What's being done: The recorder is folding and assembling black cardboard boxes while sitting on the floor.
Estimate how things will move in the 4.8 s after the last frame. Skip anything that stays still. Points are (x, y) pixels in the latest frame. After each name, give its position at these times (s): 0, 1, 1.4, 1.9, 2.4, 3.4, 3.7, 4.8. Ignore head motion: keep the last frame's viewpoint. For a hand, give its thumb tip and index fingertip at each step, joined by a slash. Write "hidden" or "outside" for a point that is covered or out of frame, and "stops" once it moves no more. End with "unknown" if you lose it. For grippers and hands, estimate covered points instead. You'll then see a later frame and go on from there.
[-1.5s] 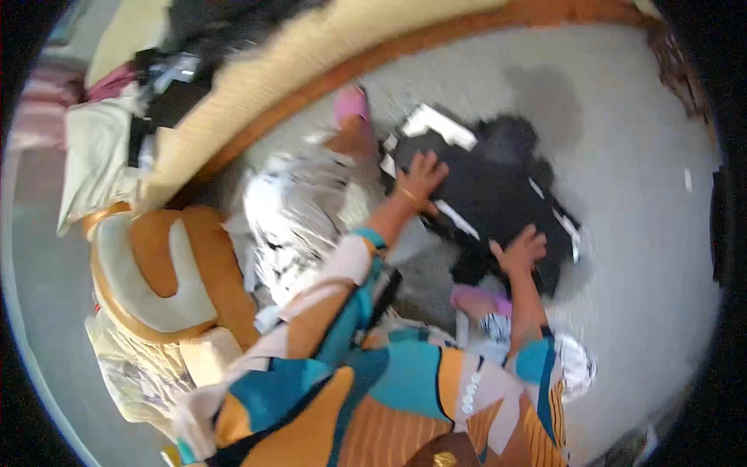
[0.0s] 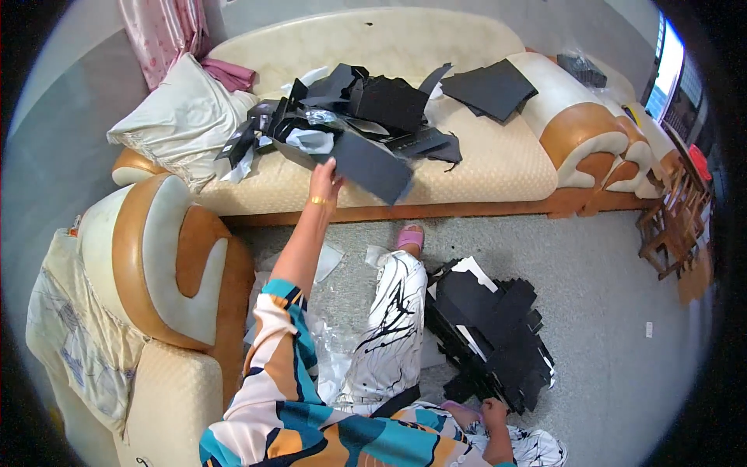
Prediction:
long black cardboard box with lid: (350, 158) (315, 316) (254, 285) (348, 363) (362, 413) (396, 386) stops
black cardboard insert: hidden (312, 268) (244, 238) (329, 331) (416, 402) (430, 388) stops
white wrapping sheet: (309, 140) (357, 268) (375, 302) hidden hidden hidden hidden (439, 354)
left hand: (334, 159)/(336, 162) (298, 325)/(306, 328) (238, 294)/(249, 294) (332, 385)/(307, 374) (361, 408)/(366, 394) (406, 369)/(411, 357) (400, 366)/(404, 352) (388, 357)/(387, 346)
right hand: (485, 405)/(486, 402) (356, 340)/(365, 326) (374, 362)/(369, 344) (376, 384)/(383, 374) (386, 420)/(393, 410) (373, 407)/(377, 403) (366, 408)/(368, 405) (382, 412)/(387, 407)

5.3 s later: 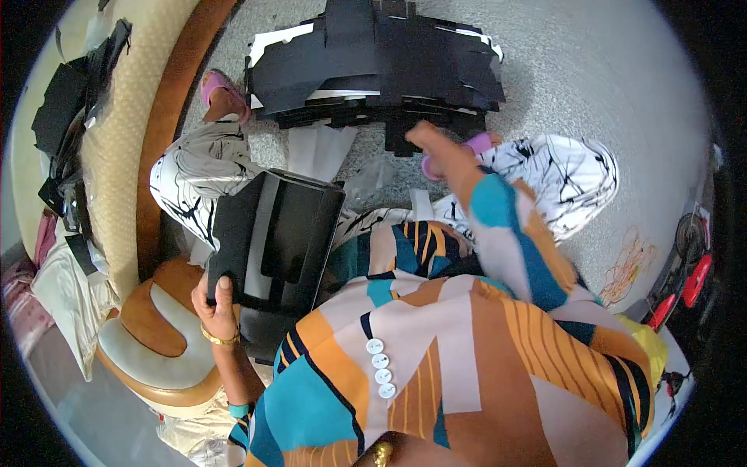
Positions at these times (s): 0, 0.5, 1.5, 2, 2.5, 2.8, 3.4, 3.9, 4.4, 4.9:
long black cardboard box with lid: (266, 263) (267, 258) (275, 279) (278, 272) (277, 272) (279, 264) (282, 267) (282, 277) (276, 260) (285, 243)
black cardboard insert: (289, 243) (290, 247) (298, 251) (306, 237) (312, 243) (314, 237) (317, 234) (313, 246) (303, 244) (311, 236)
left hand: (223, 277)/(220, 267) (216, 285)/(222, 274) (245, 244)/(246, 235) (250, 249)/(253, 238) (251, 239)/(255, 225) (255, 234)/(258, 222) (256, 241)/(259, 226) (262, 284)/(228, 256) (254, 264)/(253, 270) (247, 260)/(247, 271)
right hand: (408, 139)/(411, 140) (413, 145)/(419, 143) (333, 263)/(327, 249) (315, 293)/(314, 262) (314, 293)/(308, 285) (308, 291)/(303, 285) (324, 294)/(313, 282) (317, 285)/(303, 275) (305, 285)/(295, 282) (308, 286)/(295, 277)

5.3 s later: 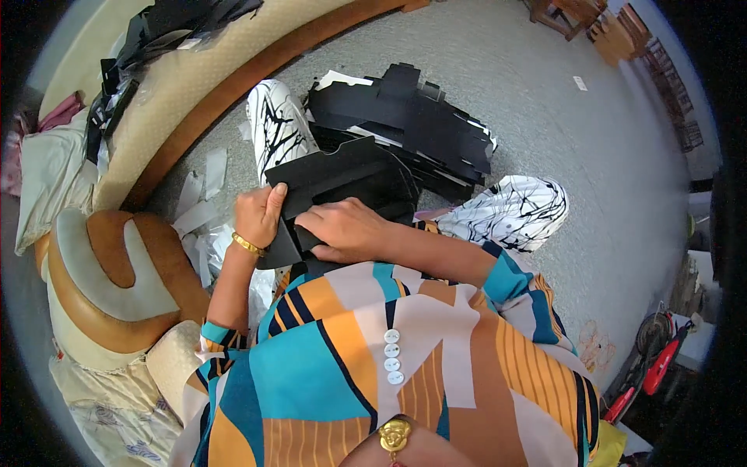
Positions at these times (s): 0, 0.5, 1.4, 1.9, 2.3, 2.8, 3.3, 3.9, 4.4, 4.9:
long black cardboard box with lid: (327, 189) (317, 202) (315, 197) (317, 192) (320, 152) (279, 184) (284, 180) (266, 191) (242, 193) (233, 201)
black cardboard insert: (350, 194) (346, 199) (344, 203) (341, 202) (338, 110) (322, 188) (333, 171) (348, 163) (341, 175) (332, 187)
left hand: (284, 186)/(272, 206) (286, 184)/(279, 203) (287, 179)/(284, 198) (286, 172)/(283, 188) (234, 188)/(221, 159) (292, 232)/(305, 202) (295, 237)/(304, 206) (247, 205)/(273, 191) (219, 207)/(244, 195) (219, 212)/(240, 203)
right hand: (321, 247)/(309, 223) (328, 251)/(316, 226) (318, 248)/(332, 217) (314, 209)/(329, 189) (333, 123)/(354, 106) (318, 223)/(324, 215) (341, 210)/(362, 195) (375, 130)/(391, 110) (388, 161)/(381, 142) (386, 168)/(398, 151)

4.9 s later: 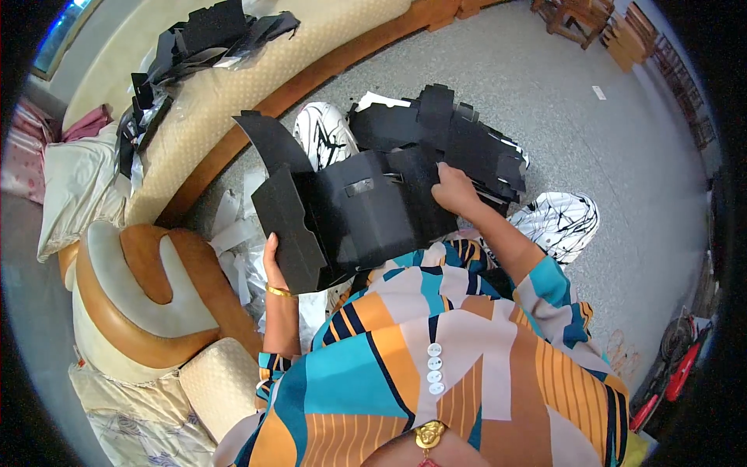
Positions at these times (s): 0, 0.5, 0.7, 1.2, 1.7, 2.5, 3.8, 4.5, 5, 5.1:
long black cardboard box with lid: (289, 222) (272, 222) (268, 230) (281, 174) stops
black cardboard insert: (379, 208) (454, 156) (525, 128) (438, 166) (432, 153) (397, 158) (347, 207) (358, 206) (351, 201) (353, 201)
left hand: (270, 232)/(291, 224) (247, 245)/(262, 231) (243, 246)/(259, 227) (276, 235)/(267, 233) (386, 172)/(340, 142) (293, 174)/(296, 170) (370, 206)/(362, 170) (358, 210)/(358, 179) (353, 211)/(350, 178) (353, 213)/(349, 179)
right hand: (432, 189)/(441, 173) (511, 151)/(514, 158) (538, 153)/(530, 154) (499, 155)/(495, 150) (511, 145)/(506, 143) (505, 141)/(497, 142) (394, 161)/(410, 142) (433, 138)/(425, 142) (430, 137)/(415, 150) (419, 149)/(413, 152)

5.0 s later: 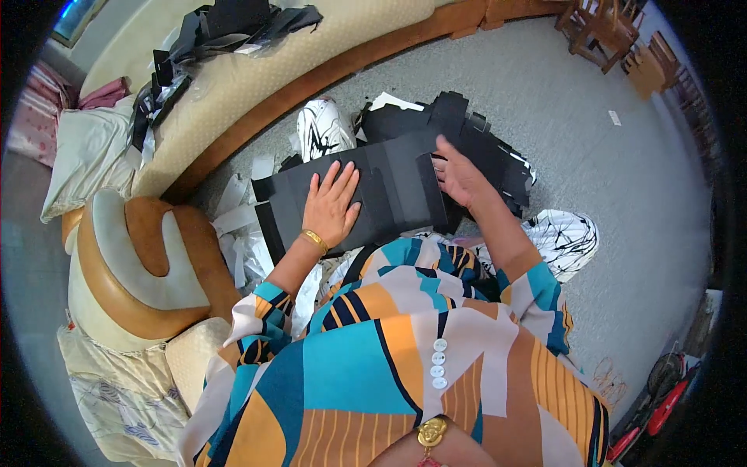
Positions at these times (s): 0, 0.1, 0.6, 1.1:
right hand: (440, 142)/(424, 154) (428, 152)/(422, 155) (427, 138)/(418, 146) (459, 170)/(439, 182)

